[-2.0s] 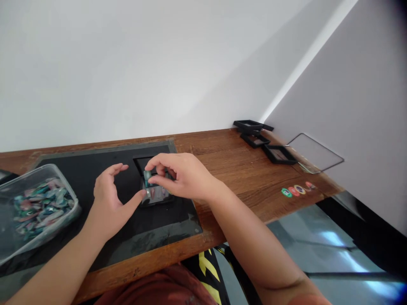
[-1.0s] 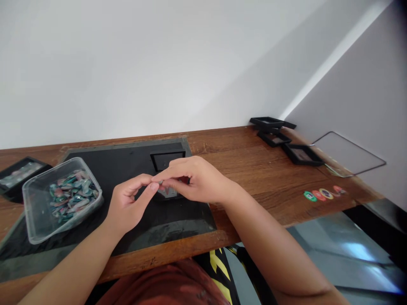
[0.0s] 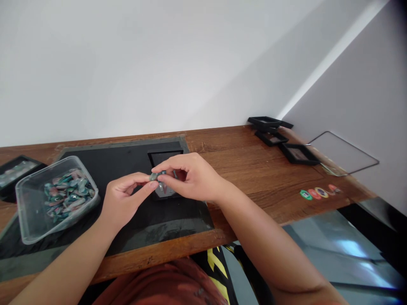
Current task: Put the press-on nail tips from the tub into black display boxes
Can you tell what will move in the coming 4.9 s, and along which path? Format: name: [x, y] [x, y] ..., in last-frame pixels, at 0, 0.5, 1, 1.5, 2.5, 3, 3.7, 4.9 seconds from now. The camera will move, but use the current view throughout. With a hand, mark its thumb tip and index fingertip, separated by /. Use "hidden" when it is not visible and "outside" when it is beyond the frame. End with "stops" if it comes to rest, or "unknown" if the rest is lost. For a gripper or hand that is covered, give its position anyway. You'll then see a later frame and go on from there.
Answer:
teal press-on nail tip: [154, 176] [154, 176] [153, 176] [153, 177] [153, 179] [153, 175] [170, 167] [175, 171]
left hand: [158, 184]/[156, 180] [156, 181]/[155, 179] [154, 180]/[154, 181] [153, 182]/[154, 181] [152, 182]/[154, 184] [152, 180]/[153, 186] [155, 179]/[158, 181] [155, 181]/[149, 195]
right hand: [160, 177]/[152, 174] [161, 175]/[152, 174] [159, 177]/[151, 173] [159, 177]/[152, 174] [158, 179]/[151, 177] [154, 183]/[148, 172] [170, 174]/[166, 165] [180, 178]/[171, 167]

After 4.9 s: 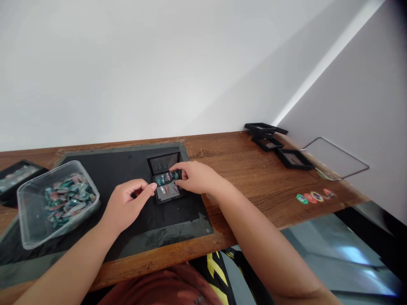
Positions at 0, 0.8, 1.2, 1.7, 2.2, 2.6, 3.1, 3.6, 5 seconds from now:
left hand: [156, 185]/[149, 199] [148, 180]/[144, 188] [155, 185]/[155, 185] [157, 186]/[153, 182] [159, 188]/[151, 178] [157, 189]/[152, 182] stops
right hand: [179, 183]/[171, 172] [179, 178]/[176, 175] [170, 177]/[167, 172] [172, 176]/[166, 173] [187, 171]/[177, 172] [186, 176]/[180, 176] [190, 185]/[185, 183] [187, 191]/[185, 190] [179, 172]/[183, 170]

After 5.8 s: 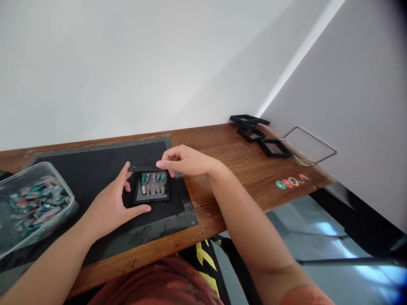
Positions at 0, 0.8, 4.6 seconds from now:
empty black display box: [274, 147] [274, 147] [182, 148]
left hand: [149, 202]/[128, 162] [149, 199]/[139, 173] unknown
right hand: [154, 166]/[165, 172] [166, 204]/[173, 198] [166, 152]/[181, 141]

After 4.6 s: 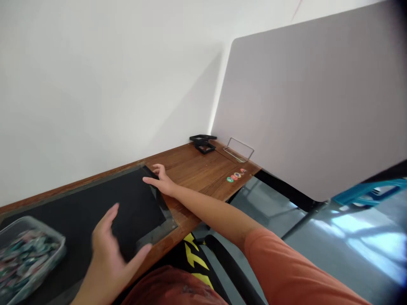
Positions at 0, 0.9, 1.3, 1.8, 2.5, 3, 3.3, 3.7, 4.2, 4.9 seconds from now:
empty black display box: [153, 173] [129, 187] [132, 188] [127, 188] [130, 184] [117, 186] [124, 187] [123, 185] [122, 188] [128, 192]
right hand: [143, 178]/[154, 166] [132, 193]/[126, 181] [145, 200]/[131, 185] [138, 195]/[126, 194] [135, 189]/[131, 186] [140, 191]/[125, 179] [138, 202]/[125, 179] [134, 201]/[123, 179] [134, 201]/[122, 180] [141, 200]/[124, 183]

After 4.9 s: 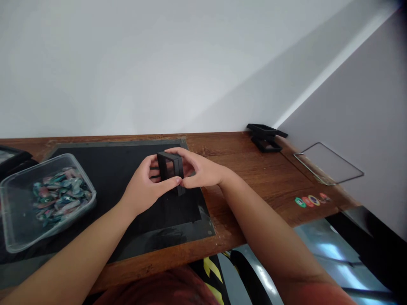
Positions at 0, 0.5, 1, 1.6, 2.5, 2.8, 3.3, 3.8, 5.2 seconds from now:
empty black display box: [171, 169] [176, 168] [180, 159] [187, 172] [181, 173] [182, 172] [179, 173] stops
small bunch of press-on nail tips: hidden hidden hidden hidden hidden [75, 184] hidden hidden [144, 162]
left hand: [180, 177]/[166, 159] [178, 173]/[170, 161] [174, 178]/[167, 152] [181, 190]/[176, 178] [75, 180]/[52, 166] [83, 190]/[73, 178] unknown
right hand: [178, 183]/[163, 154] [184, 173]/[169, 152] [182, 147]/[180, 139] [183, 147]/[183, 143] [178, 148]/[177, 143] [178, 149]/[177, 145] [176, 151]/[176, 150] [177, 150]/[176, 147] [176, 148]/[177, 155]

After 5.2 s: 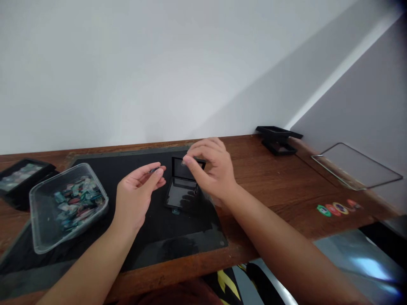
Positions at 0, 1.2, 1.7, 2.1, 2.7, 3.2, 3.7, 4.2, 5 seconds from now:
small bunch of press-on nail tips: [155, 171] [168, 179] [174, 181] [173, 177] [173, 178] [170, 174] [169, 173] [167, 177] [175, 176]
left hand: [166, 170]/[161, 164] [175, 178]/[172, 174] [176, 181]/[174, 177] [176, 178]/[174, 174] [178, 176]/[174, 171] [172, 170]/[168, 172] [171, 169]/[167, 173] [173, 172]/[174, 167] [176, 174]/[176, 171]
right hand: [185, 158]/[186, 164] [183, 182]/[183, 181] [182, 186]/[181, 182] [176, 184]/[176, 178] [178, 177]/[177, 177] [175, 176]/[178, 175] [176, 178]/[178, 176] [176, 178]/[170, 174] [180, 175]/[174, 175]

